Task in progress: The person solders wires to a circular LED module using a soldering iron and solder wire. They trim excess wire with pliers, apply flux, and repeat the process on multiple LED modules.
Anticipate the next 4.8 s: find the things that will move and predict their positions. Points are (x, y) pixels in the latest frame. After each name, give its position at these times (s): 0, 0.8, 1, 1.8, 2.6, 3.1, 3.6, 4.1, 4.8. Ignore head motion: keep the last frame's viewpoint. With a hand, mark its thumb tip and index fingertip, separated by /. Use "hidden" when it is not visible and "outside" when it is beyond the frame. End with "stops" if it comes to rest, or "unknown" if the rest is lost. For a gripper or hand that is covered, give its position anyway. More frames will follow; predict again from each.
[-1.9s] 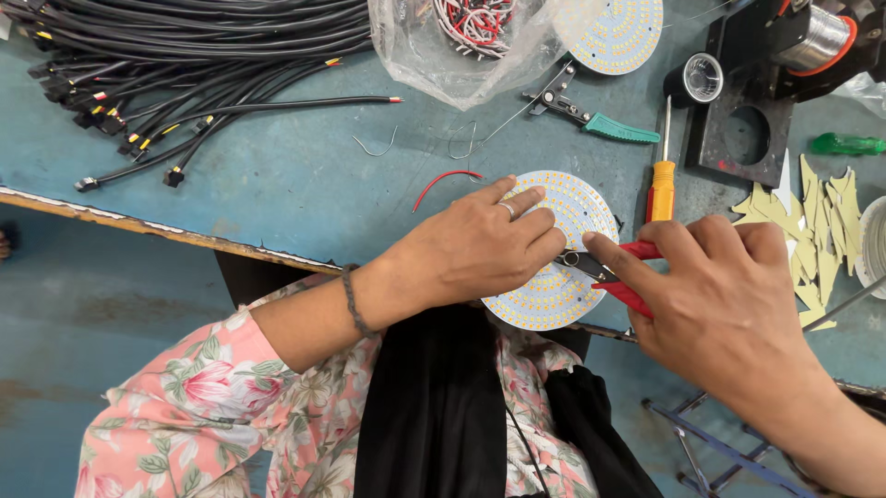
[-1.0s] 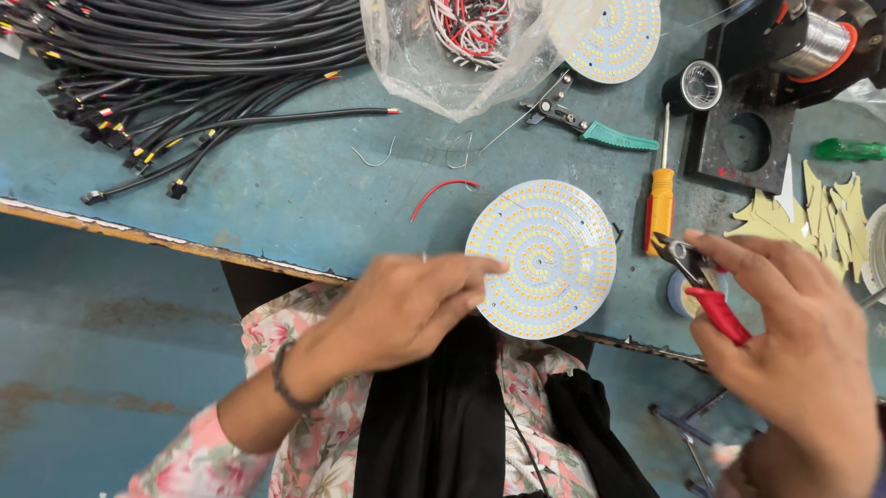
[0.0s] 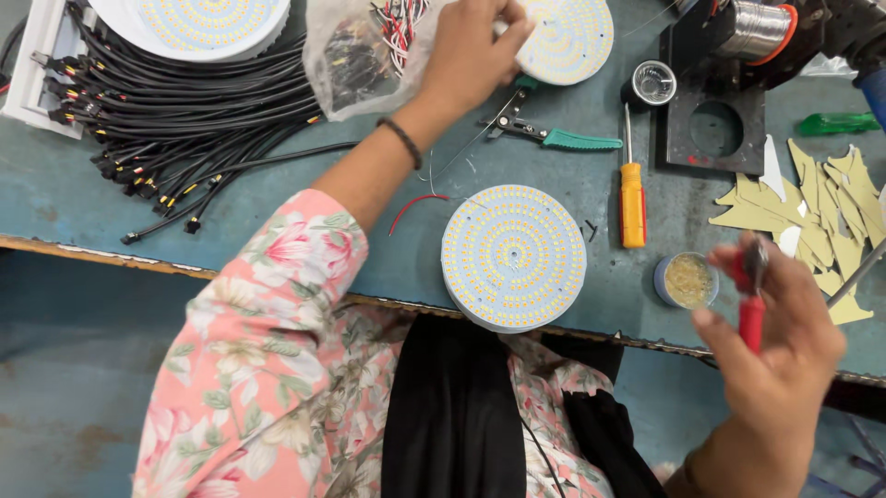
red-handled cutting pliers: (752, 293) (599, 143) stops
round LED module: (543, 129) (535, 51) stops
small blue flux tin: (687, 281) (687, 281) (687, 281) (687, 281) (626, 308) (631, 309) (650, 307) (690, 264) (690, 264)
blue-handled soldering iron: hidden hidden hidden outside outside outside outside outside (885, 84)
right hand: (695, 306)/(747, 238) (563, 315)/(566, 284) (563, 308)/(560, 272) (653, 318)/(798, 279) (584, 322)/(738, 327) (588, 325)/(738, 330) (614, 327)/(772, 319) (686, 292)/(809, 254) outside/(881, 108)

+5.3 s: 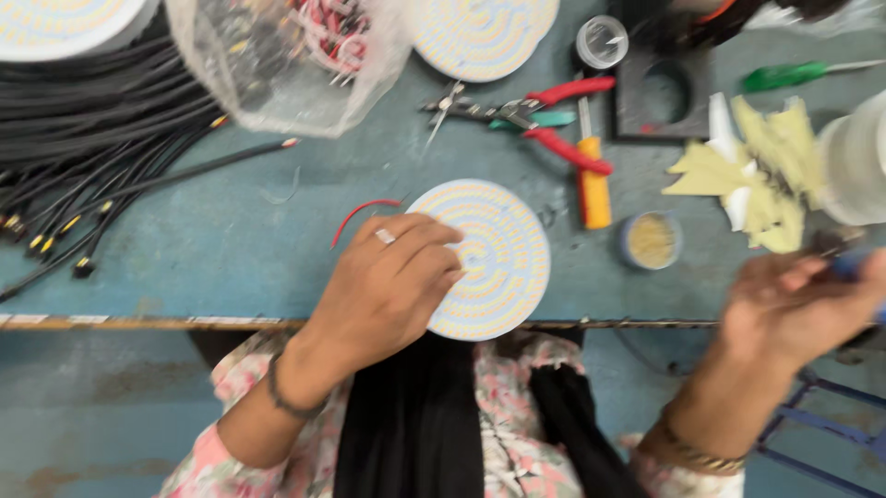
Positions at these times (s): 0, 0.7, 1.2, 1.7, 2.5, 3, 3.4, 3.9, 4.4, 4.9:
blue-handled soldering iron: (851, 263) (740, 280) (694, 270) (651, 267) (419, 242) (404, 286) (399, 265) (398, 257) (692, 266) (705, 289)
short thin wire piece: hidden hidden (328, 220) (310, 187) (320, 247) (304, 221) (301, 219) (302, 220) hidden hidden
left hand: (451, 275)/(447, 264) (407, 246)/(397, 237) (305, 226)/(309, 232) (291, 191)/(295, 195) (301, 252)/(295, 222) (281, 228)/(283, 219) (277, 225)/(278, 221) (277, 227)/(281, 222) (369, 266)/(356, 261) (454, 275)/(451, 266)
right hand: (870, 261)/(836, 254) (781, 275)/(744, 275) (756, 239)/(727, 233) (692, 216)/(678, 207) (485, 220)/(502, 208) (461, 261)/(484, 238) (441, 237)/(454, 224) (447, 227)/(455, 218) (764, 259)/(729, 267) (744, 271)/(717, 285)

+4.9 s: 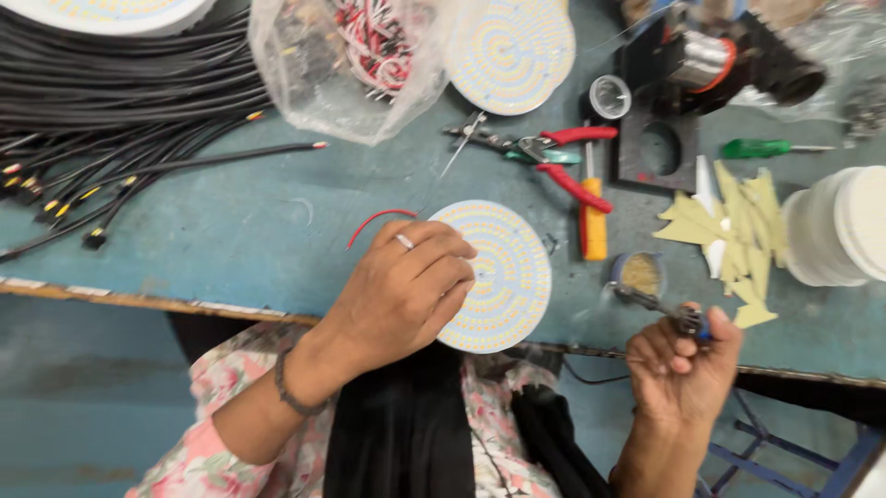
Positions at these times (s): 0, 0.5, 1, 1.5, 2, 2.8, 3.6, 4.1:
blue-handled soldering iron: (689, 325) (695, 337) (684, 333) (690, 335) (682, 335) (650, 345) (653, 344) (663, 340)
right hand: (720, 315)/(696, 325) (730, 338)/(705, 345) (710, 334)/(687, 342) (721, 337)/(702, 344) (709, 335)/(717, 331) (664, 335)/(674, 338) (665, 338)/(681, 336) (677, 333)/(694, 334)

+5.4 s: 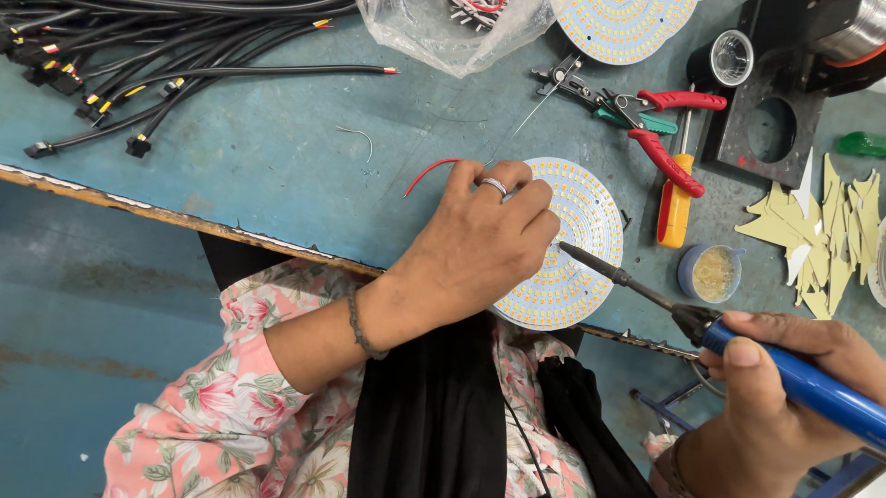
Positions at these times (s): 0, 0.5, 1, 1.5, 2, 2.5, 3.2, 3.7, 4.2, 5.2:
blue-handled soldering iron: (725, 342) (707, 347) (748, 348) (791, 330) (708, 320) (544, 233) (536, 233) (535, 244) (575, 236) (745, 377)
left hand: (532, 235)/(524, 230) (532, 235)/(526, 227) (536, 237)/(530, 230) (405, 151)/(400, 133) (344, 160)/(343, 116) (359, 171)/(355, 124) (361, 173)/(356, 126) (359, 175)/(355, 125) (360, 175)/(358, 128) (537, 245)/(530, 228)
right hand: (742, 337)/(758, 346) (707, 336)/(728, 337) (777, 350)/(781, 349) (833, 341)/(813, 325) (758, 332)/(745, 310) (526, 213)/(545, 205) (517, 218)/(534, 207) (515, 231)/(536, 219) (578, 236)/(589, 228) (781, 385)/(800, 378)

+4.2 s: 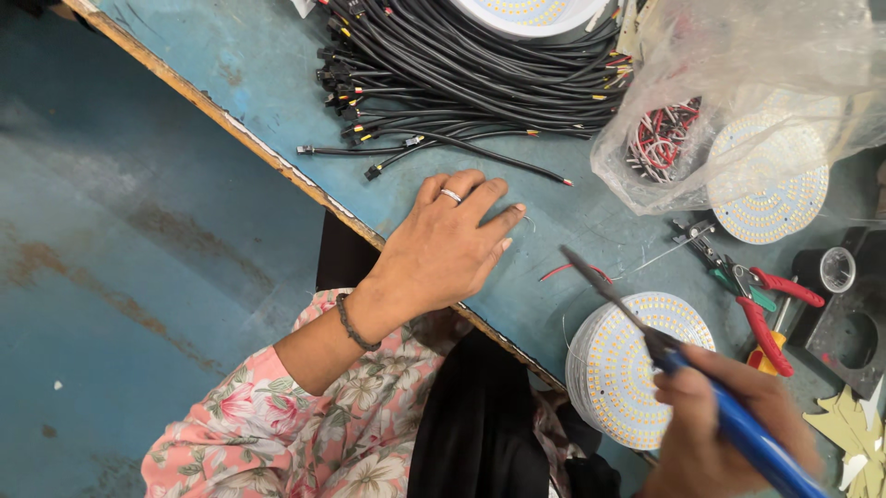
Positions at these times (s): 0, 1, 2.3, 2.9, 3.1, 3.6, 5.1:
red-handled cutting pliers: (760, 296) (760, 296) (760, 296) (760, 296) (760, 296) (760, 296) (722, 412)
blue-handled soldering iron: (685, 373) outside outside outside outside hidden hidden
left hand: (502, 248)/(518, 212) (632, 364)/(629, 346) (638, 364)/(635, 351) (629, 366)/(630, 350) (629, 371)/(636, 356) (626, 361)/(632, 351) (636, 365)/(642, 350)
right hand: (693, 375)/(697, 371) outside outside outside outside (748, 367)/(802, 311) (726, 443)/(718, 372)

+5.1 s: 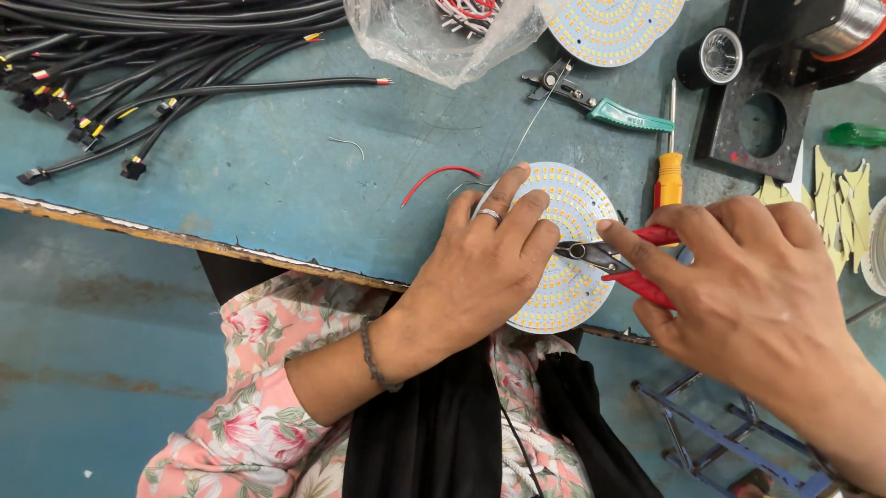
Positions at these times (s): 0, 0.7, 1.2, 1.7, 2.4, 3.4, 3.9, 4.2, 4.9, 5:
red-handled cutting pliers: (626, 261) (629, 259) (595, 94) (608, 96) stops
small blue flux tin: (706, 269) (706, 269) (706, 269) (706, 269) (706, 269) (691, 269) (658, 321) (659, 322) (659, 309) (685, 291)
short thin wire piece: hidden hidden hidden (606, 306) (615, 316) (633, 319) (648, 312) (651, 323) hidden hidden
left hand: (535, 249)/(536, 232) (532, 248)/(536, 231) (535, 272)/(528, 261) (608, 308)/(597, 298) (628, 324)/(618, 313) (614, 316)/(617, 310) (631, 314)/(648, 304) (637, 323)/(650, 313) (602, 296)/(596, 284) (563, 274)/(559, 265)
right hand: (642, 288)/(612, 224) (651, 287)/(612, 221) (579, 142)/(577, 63) (598, 313)/(630, 291) (606, 321)/(612, 309) (638, 280)/(773, 253) (591, 327)/(782, 365) (589, 330)/(781, 366) (606, 322)/(787, 329) (629, 302)/(798, 308)

